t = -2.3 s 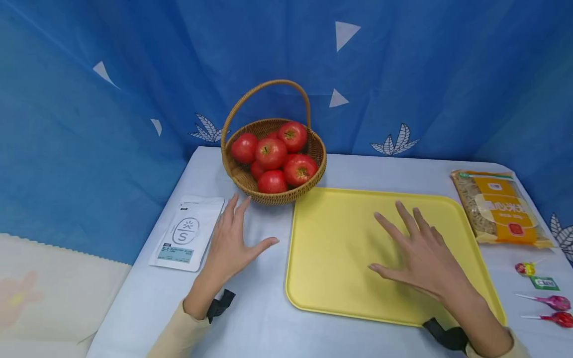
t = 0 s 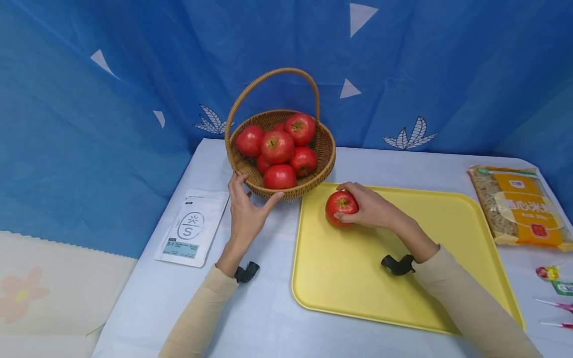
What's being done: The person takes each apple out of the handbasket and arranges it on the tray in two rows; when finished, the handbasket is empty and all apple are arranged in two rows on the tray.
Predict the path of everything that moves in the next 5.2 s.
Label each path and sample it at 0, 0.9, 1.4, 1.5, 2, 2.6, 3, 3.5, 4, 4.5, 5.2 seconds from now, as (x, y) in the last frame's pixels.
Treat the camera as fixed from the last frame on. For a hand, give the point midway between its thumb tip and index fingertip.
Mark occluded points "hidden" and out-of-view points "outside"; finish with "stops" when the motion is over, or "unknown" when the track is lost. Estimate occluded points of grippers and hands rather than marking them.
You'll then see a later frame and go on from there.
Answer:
red apple: (278, 146) (276, 147) (299, 145) (321, 149) (382, 207) (378, 215) stops
red apple: (300, 129) (300, 129) (300, 129) (300, 129) (300, 129) (300, 129) (300, 129) (297, 129) (354, 147) (422, 211) (412, 223)
right hand: (337, 203) (269, 147) (296, 145) (318, 150) (384, 206) (360, 182) (304, 136) (293, 131) (354, 147) (425, 212) (373, 181)

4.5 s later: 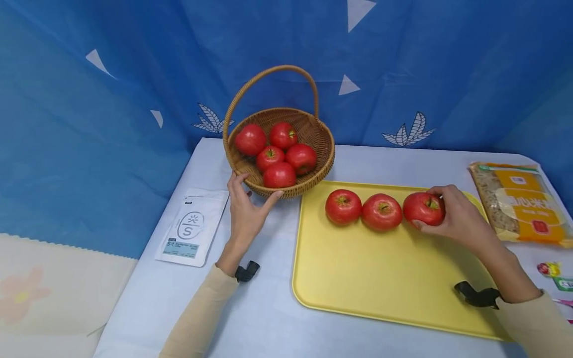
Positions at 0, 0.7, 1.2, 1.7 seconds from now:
red apple: (424, 210) (414, 223) (414, 223) hidden
right hand: (426, 210) (373, 179) (291, 150) (247, 128)

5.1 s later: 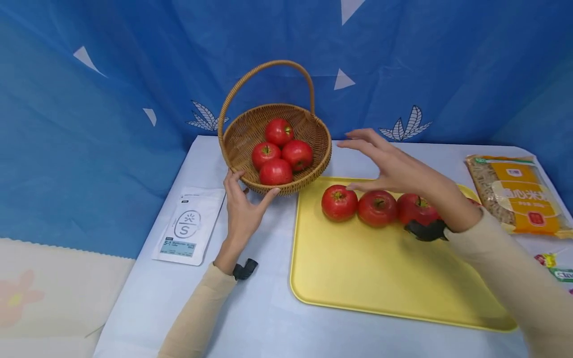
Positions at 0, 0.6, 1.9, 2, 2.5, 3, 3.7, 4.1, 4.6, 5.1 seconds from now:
red apple: (297, 155) (294, 154) (331, 188) (338, 211) (344, 244) stops
red apple: (276, 173) (276, 173) (276, 173) (276, 173) (276, 173) (276, 173) (276, 173) (276, 172) (296, 146) (344, 174)
right hand: (346, 167) (288, 156) (334, 185) (341, 209) (347, 244) (347, 218) (272, 170) (275, 176) (293, 143) (342, 174)

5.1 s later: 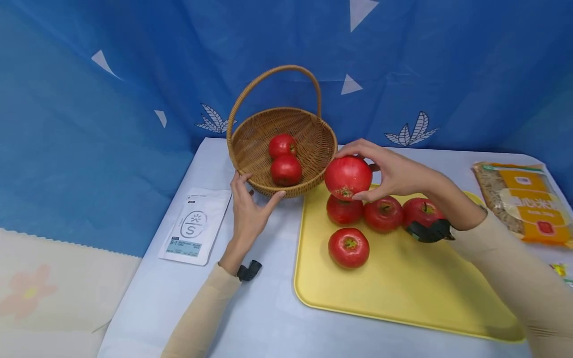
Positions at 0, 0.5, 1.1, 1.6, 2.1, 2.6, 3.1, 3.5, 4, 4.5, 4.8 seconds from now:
red apple: (348, 178) (381, 203) (394, 234) (391, 248) stops
red apple: (286, 169) (286, 169) (286, 169) (286, 169) (286, 169) (286, 169) (283, 170) (282, 170) (282, 165) (351, 161) (416, 198)
right hand: (346, 178) (376, 208) (387, 239) (383, 257) (379, 259) (325, 188) (277, 170) (279, 173) (277, 167) (357, 160) (426, 198)

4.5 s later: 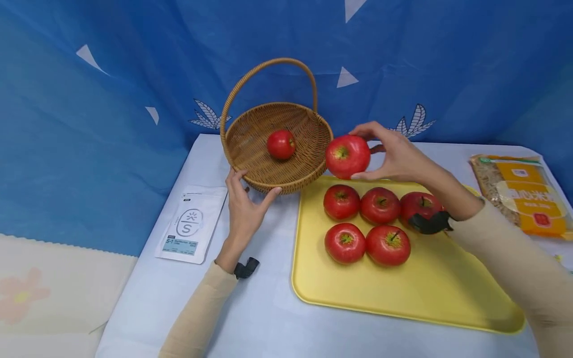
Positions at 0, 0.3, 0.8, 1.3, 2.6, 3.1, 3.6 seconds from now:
red apple: (347, 157) (414, 194) (447, 248) (435, 251) (424, 258) (424, 258) hidden
right hand: (354, 156) (424, 193) (458, 250) (446, 252) (306, 151) (278, 145) (274, 150)

